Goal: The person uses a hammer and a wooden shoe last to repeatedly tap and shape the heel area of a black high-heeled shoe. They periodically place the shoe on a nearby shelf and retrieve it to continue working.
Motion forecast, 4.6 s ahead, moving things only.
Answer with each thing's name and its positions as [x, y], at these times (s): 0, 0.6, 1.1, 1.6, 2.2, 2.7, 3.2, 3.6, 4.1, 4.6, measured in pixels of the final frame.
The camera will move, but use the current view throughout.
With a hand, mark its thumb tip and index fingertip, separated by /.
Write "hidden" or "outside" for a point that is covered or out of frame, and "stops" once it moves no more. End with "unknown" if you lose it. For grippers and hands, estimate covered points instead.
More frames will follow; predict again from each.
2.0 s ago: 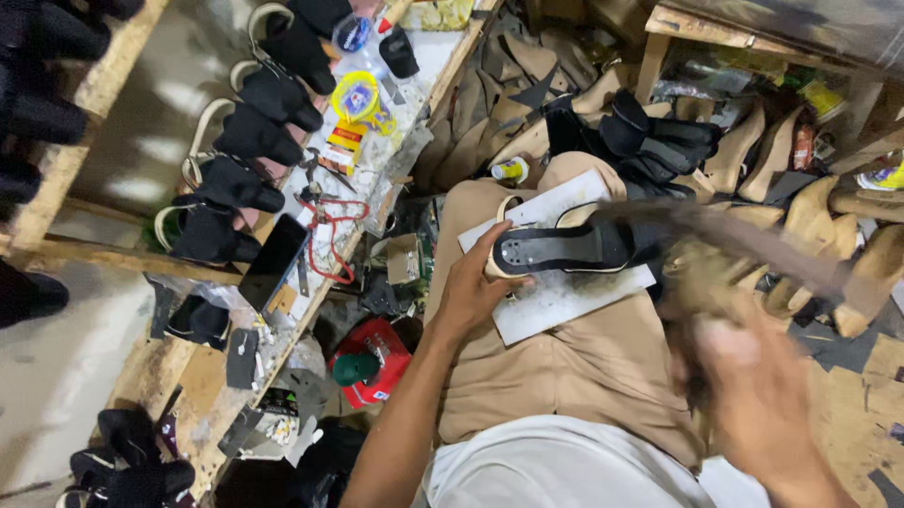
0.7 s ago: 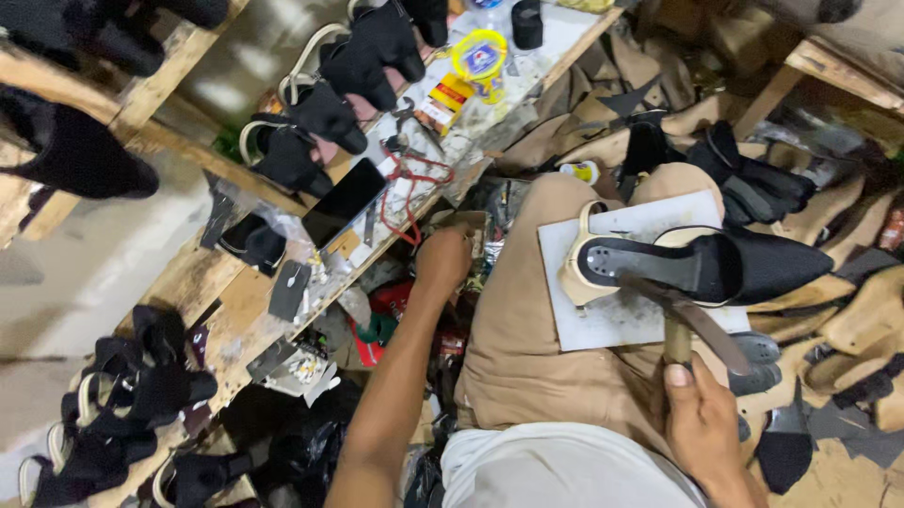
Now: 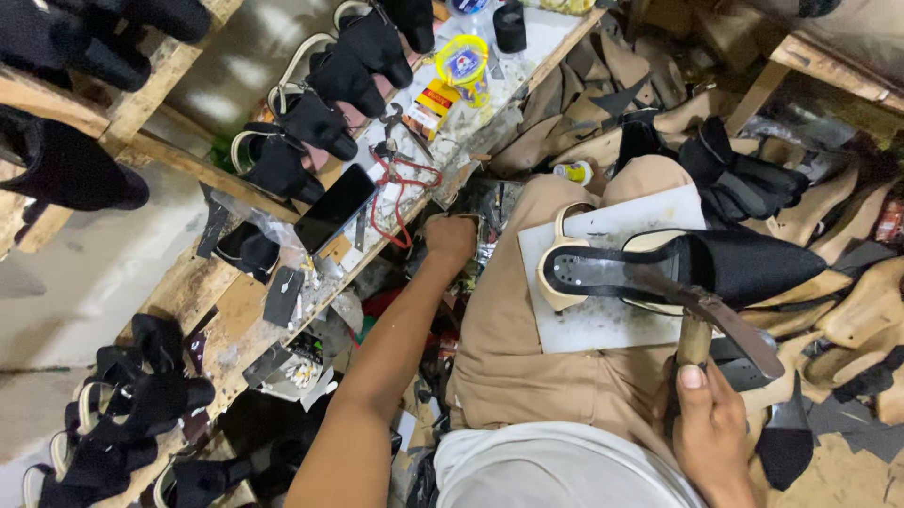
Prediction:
cobbler's hammer: [695, 336] [680, 319] [699, 319] [666, 301] [662, 297] [645, 303] [630, 310] [641, 292] [579, 382] [560, 396]
black high-heeled shoe with cream strap: [681, 268] [681, 268] [684, 263] [683, 266] [681, 265] [672, 272] [668, 272] [669, 266] [649, 254] [629, 247]
left hand: [463, 235]/[462, 237] [516, 254]/[514, 238] [599, 266]/[608, 249] [599, 269]/[596, 232] [594, 280]/[584, 227] [594, 311]/[582, 231] [593, 310]/[580, 229] [590, 301]/[578, 217] [560, 288]/[559, 203] [509, 238]/[506, 219]
right hand: [691, 371]/[669, 374] [677, 356]/[668, 363] [699, 365]/[695, 326] [693, 360]/[686, 333] [680, 351]/[676, 356] [751, 362]/[731, 362] [672, 362]/[664, 360] [687, 365]/[676, 362] [599, 400]/[602, 376] [558, 282]/[566, 221]

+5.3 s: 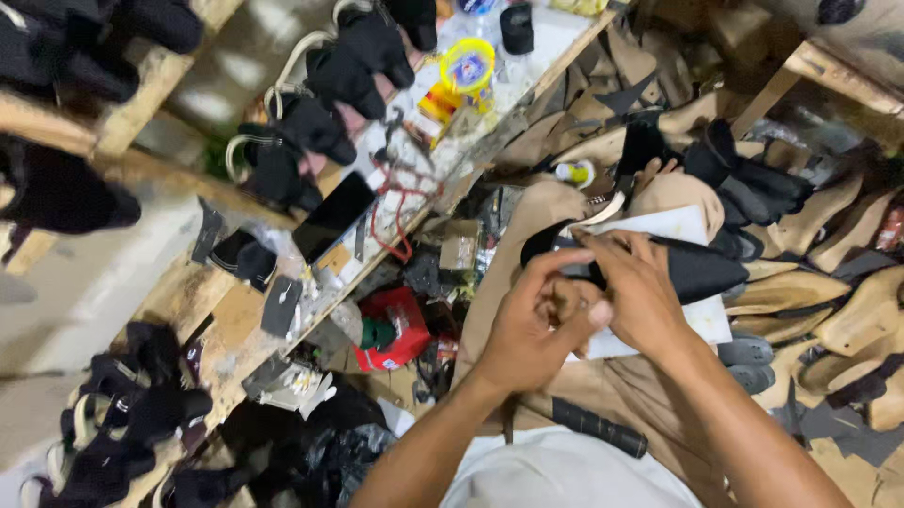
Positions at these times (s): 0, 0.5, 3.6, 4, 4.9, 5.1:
black high-heeled shoe with cream strap: [643, 265] [597, 258] hidden [91, 485] stops
black high-heeled shoe with cream strap: [59, 188] [59, 188] outside outside [652, 273] [633, 278]
left hand: [576, 301]/[566, 256] [566, 291]/[548, 217] outside [131, 224]/outside [579, 311]/[571, 223] [589, 318]/[581, 235]
right hand: [571, 297]/[576, 236] [613, 250]/[608, 193] [153, 210]/[88, 138] [21, 297]/outside [676, 321]/[680, 268] [648, 276]/[641, 247]

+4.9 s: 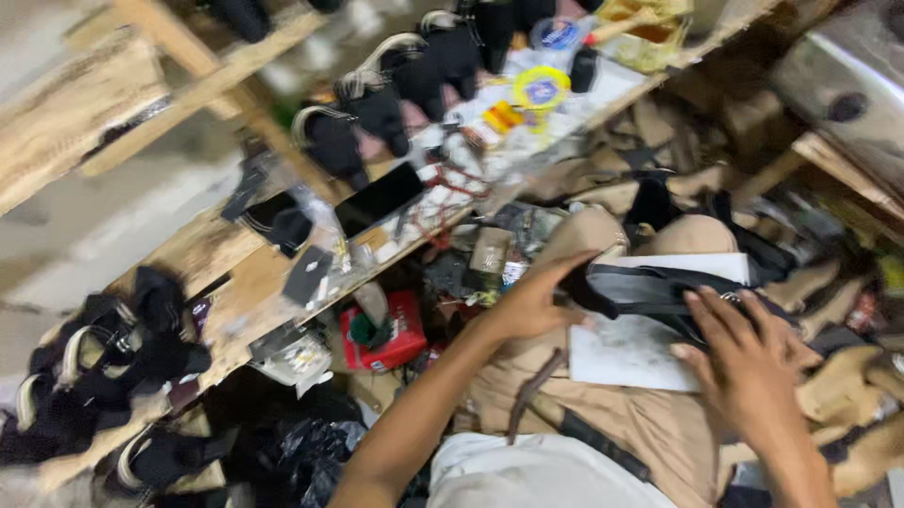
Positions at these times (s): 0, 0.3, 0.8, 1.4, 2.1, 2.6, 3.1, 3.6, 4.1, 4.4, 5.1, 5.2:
black high-heeled shoe with cream strap: [675, 299] [654, 301] [688, 307] [678, 311] [680, 316] [682, 312] [661, 294] [661, 289] [666, 292] [660, 290] [672, 296] [672, 296]
left hand: [596, 329]/[601, 246] [605, 336]/[606, 259] [638, 320]/[592, 247] [574, 264]/[577, 255] [563, 271]/[568, 274] [567, 273]/[565, 274] [575, 236]/[565, 233] [568, 228]/[560, 234] [508, 229]/[509, 223] [501, 255]/[499, 255] [481, 270]/[478, 263] [478, 266]/[476, 261]
right hand: [685, 351]/[697, 302] [674, 299]/[671, 273] [617, 320]/[623, 276] [590, 311]/[607, 263] [581, 318]/[594, 259] [711, 259]/[724, 244] [693, 267]/[705, 241] [577, 282]/[588, 236] [586, 286]/[590, 234] [607, 316]/[616, 267] [574, 346]/[576, 312] [584, 349]/[584, 320]

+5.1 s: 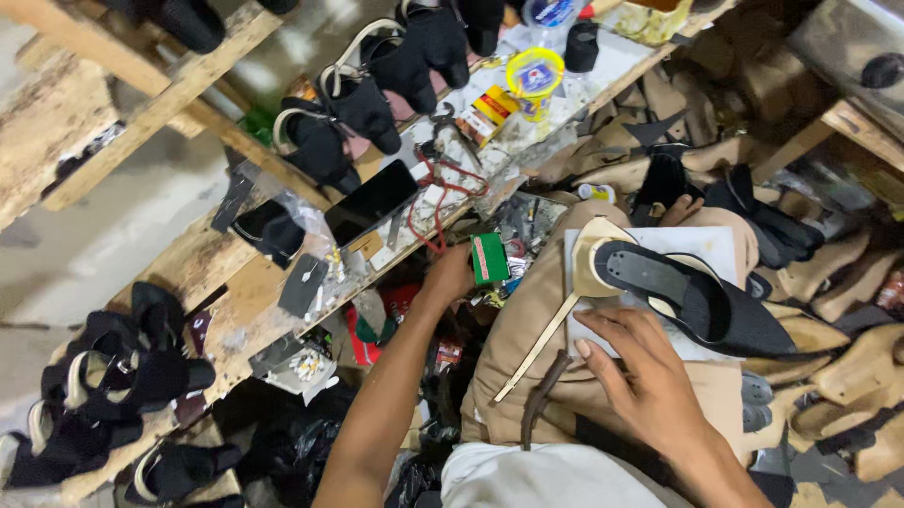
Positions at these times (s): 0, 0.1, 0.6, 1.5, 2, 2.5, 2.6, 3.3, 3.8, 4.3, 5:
cobbler's hammer: [554, 395] [554, 395] [577, 418] [720, 346] [709, 317] [691, 299] [706, 326] [901, 327] [645, 305] [702, 316] [714, 317]
black high-heeled shoe with cream strap: [685, 296] [685, 296] [685, 296] [690, 293] [665, 283] [682, 288] [672, 288] [679, 298] [681, 296] stops
left hand: [485, 263]/[482, 256] [482, 260]/[480, 255] [477, 252]/[488, 240] [605, 263]/[611, 245] [601, 266]/[590, 231] [601, 270]/[576, 230] [601, 270]/[575, 231] [615, 314]/[587, 228] [616, 313]/[587, 227] [569, 286]/[555, 224] [479, 256]/[482, 252]
right hand: [581, 353]/[582, 317] [592, 355]/[591, 325] [577, 387]/[573, 362] [706, 381]/[699, 335] [684, 339]/[685, 302] [683, 335]/[695, 295] [664, 339]/[674, 318] [742, 347]/[722, 332] [673, 350]/[680, 345] [699, 345]/[695, 353] [703, 343]/[696, 369]

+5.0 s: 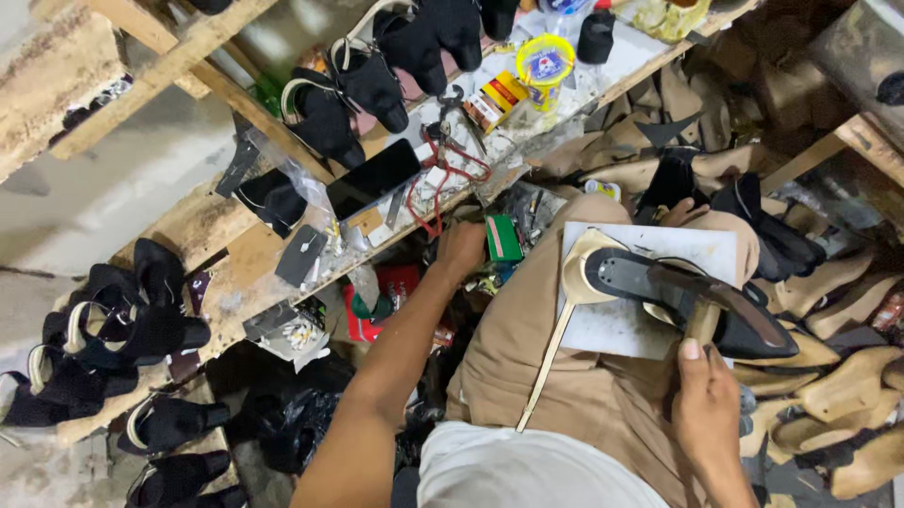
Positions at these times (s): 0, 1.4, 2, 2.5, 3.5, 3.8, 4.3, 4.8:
cobbler's hammer: [702, 322] [661, 299] [706, 324] [699, 330] [684, 310] [676, 301] [660, 297] [663, 321]
black high-heeled shoe with cream strap: [675, 292] [675, 292] [675, 292] [675, 292] [675, 292] [675, 292] [683, 303] [690, 302]
left hand: [479, 244]/[482, 240] [547, 245]/[553, 224] [480, 238]/[479, 227] [490, 230]/[490, 229] [483, 211]/[487, 210] [506, 240]/[509, 230] [601, 278]/[623, 251] [597, 284]/[618, 243]
right hand: [689, 347]/[680, 372] [654, 326]/[636, 336] [697, 344]/[673, 375] [689, 350]/[663, 375] [671, 334]/[653, 354] [662, 324]/[651, 334] [651, 320]/[662, 314] [659, 360]/[652, 348]

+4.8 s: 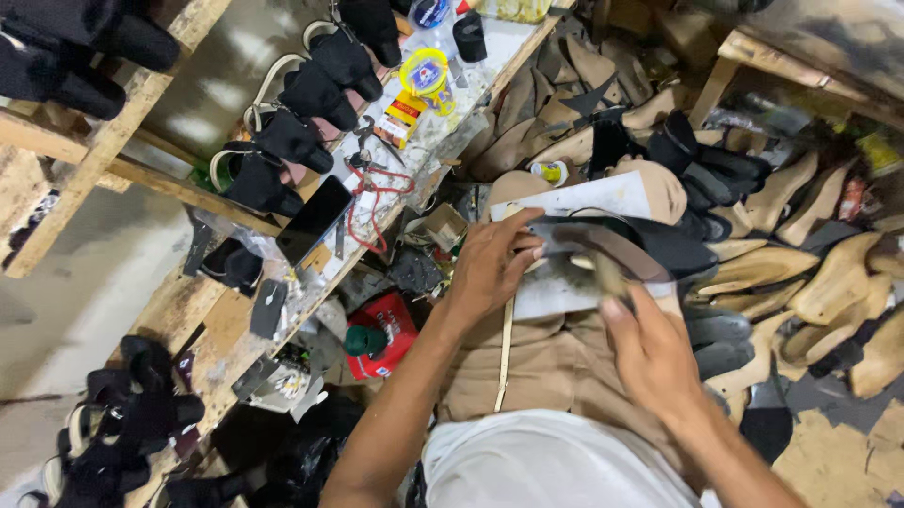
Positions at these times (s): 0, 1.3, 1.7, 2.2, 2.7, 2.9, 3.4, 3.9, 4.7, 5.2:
cobbler's hammer: [607, 271] [655, 271] [778, 393] [633, 267] [639, 267] [633, 268] [617, 260] [614, 271] [612, 255] [628, 269]
black high-heeled shoe with cream strap: [621, 246] [596, 247] [608, 247] [609, 244] [609, 244] [609, 244] [609, 244] [618, 246] stops
left hand: [538, 255]/[539, 211] [546, 274]/[531, 214] [548, 273]/[534, 212] [449, 231]/[454, 219] [452, 245]/[453, 239] [451, 250]/[455, 240] [443, 229]/[448, 214] [540, 233]/[543, 215] [543, 244]/[526, 210] [538, 244]/[525, 215]
right hand: [612, 307]/[607, 299] [653, 320]/[639, 324] [647, 324]/[631, 319] [634, 301]/[638, 313] [637, 296]/[636, 318] [633, 295]/[633, 318] [614, 291]/[612, 303] [614, 302]/[612, 306] [625, 285]/[623, 296] [628, 294]/[623, 304]

